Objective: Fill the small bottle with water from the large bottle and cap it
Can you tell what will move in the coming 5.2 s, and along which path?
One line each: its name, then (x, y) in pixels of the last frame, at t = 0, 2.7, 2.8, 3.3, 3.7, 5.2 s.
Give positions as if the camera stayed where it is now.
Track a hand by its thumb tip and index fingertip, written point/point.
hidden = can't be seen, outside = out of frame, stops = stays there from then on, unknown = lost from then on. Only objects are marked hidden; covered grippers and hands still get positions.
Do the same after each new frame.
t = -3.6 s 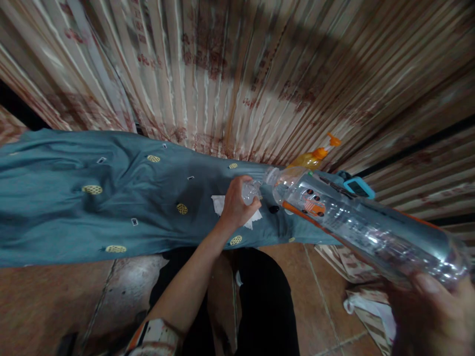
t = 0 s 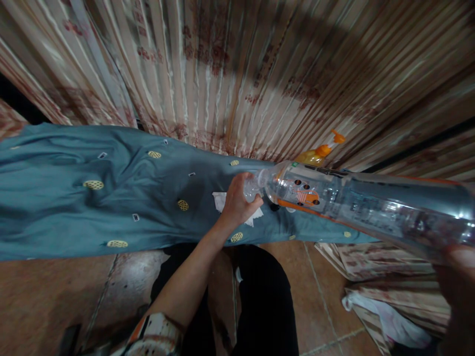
large clear plastic bottle: hidden hidden hidden (333, 211) (311, 218) (186, 176)
left hand: (256, 196)/(254, 178) (256, 195)/(253, 178) (256, 195)/(253, 178) (254, 195)/(252, 177) (257, 197)/(254, 178) (205, 193)/(179, 182)

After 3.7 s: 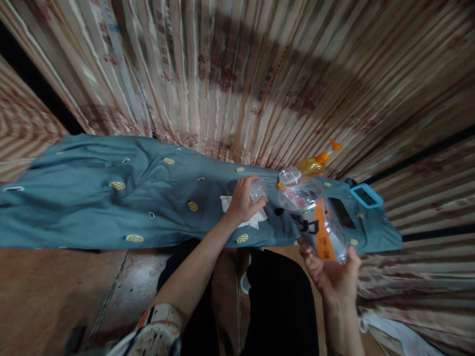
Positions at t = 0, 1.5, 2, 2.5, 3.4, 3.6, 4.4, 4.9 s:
large clear plastic bottle: (313, 218) (198, 176) (200, 172) (200, 174) (204, 176) stops
small clear bottle with pink label: (255, 193) (246, 196) stops
black bottle cap: (279, 211) (279, 211) (276, 209) (281, 203) (260, 179) stops
left hand: (262, 197)/(259, 180) (214, 193)/(192, 183) (211, 189)/(194, 177) (209, 192)/(176, 170) (253, 209)/(240, 185) stops
right hand: (348, 244)/(317, 230) (252, 231)/(247, 228) (272, 212)/(276, 204) (275, 206)/(278, 199) (258, 187)/(259, 180) (256, 187)/(260, 179) (254, 184)/(261, 175) (255, 186)/(261, 179)

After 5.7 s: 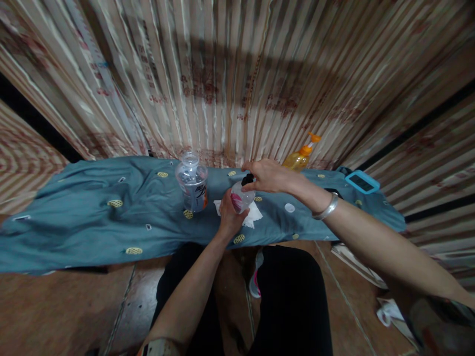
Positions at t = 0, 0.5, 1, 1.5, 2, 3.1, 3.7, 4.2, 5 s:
small clear bottle with pink label: (241, 198) (241, 198) (241, 198) (240, 197) (237, 195) (237, 208) (237, 203) (239, 211) (244, 200)
white paper tissue: (246, 214) (246, 214) (246, 214) (246, 214) (252, 212) (243, 188) (244, 188) (245, 188) (249, 198)
left hand: (246, 209)/(233, 189) (246, 209)/(232, 188) (247, 209)/(232, 189) (247, 209)/(232, 189) (246, 207)/(232, 189) (246, 212)/(238, 198) (250, 214)/(237, 192) stops
right hand: (241, 188)/(245, 176) (243, 187)/(248, 179) (246, 181)/(252, 181) (245, 207)/(249, 204) (252, 202)/(252, 204) (234, 181)/(238, 181) unknown

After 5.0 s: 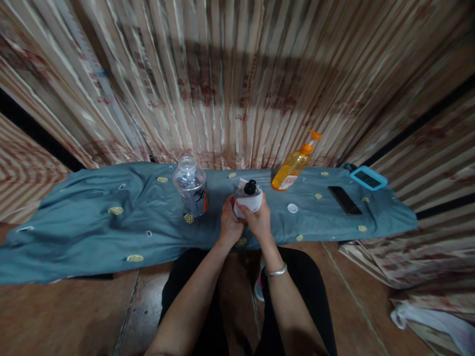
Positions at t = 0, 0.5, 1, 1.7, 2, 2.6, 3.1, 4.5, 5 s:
white paper tissue: (248, 202) (250, 196) (245, 182) (242, 198) (246, 200) (250, 208) (243, 195) (251, 204) (252, 218)
right hand: (242, 200)/(250, 190) (253, 184)/(250, 185) (246, 177)/(242, 181) (237, 189)/(246, 187) (242, 197)/(250, 194) (243, 204)/(250, 197) (237, 192)/(246, 190) (240, 202)/(241, 198) (239, 215)/(240, 210)

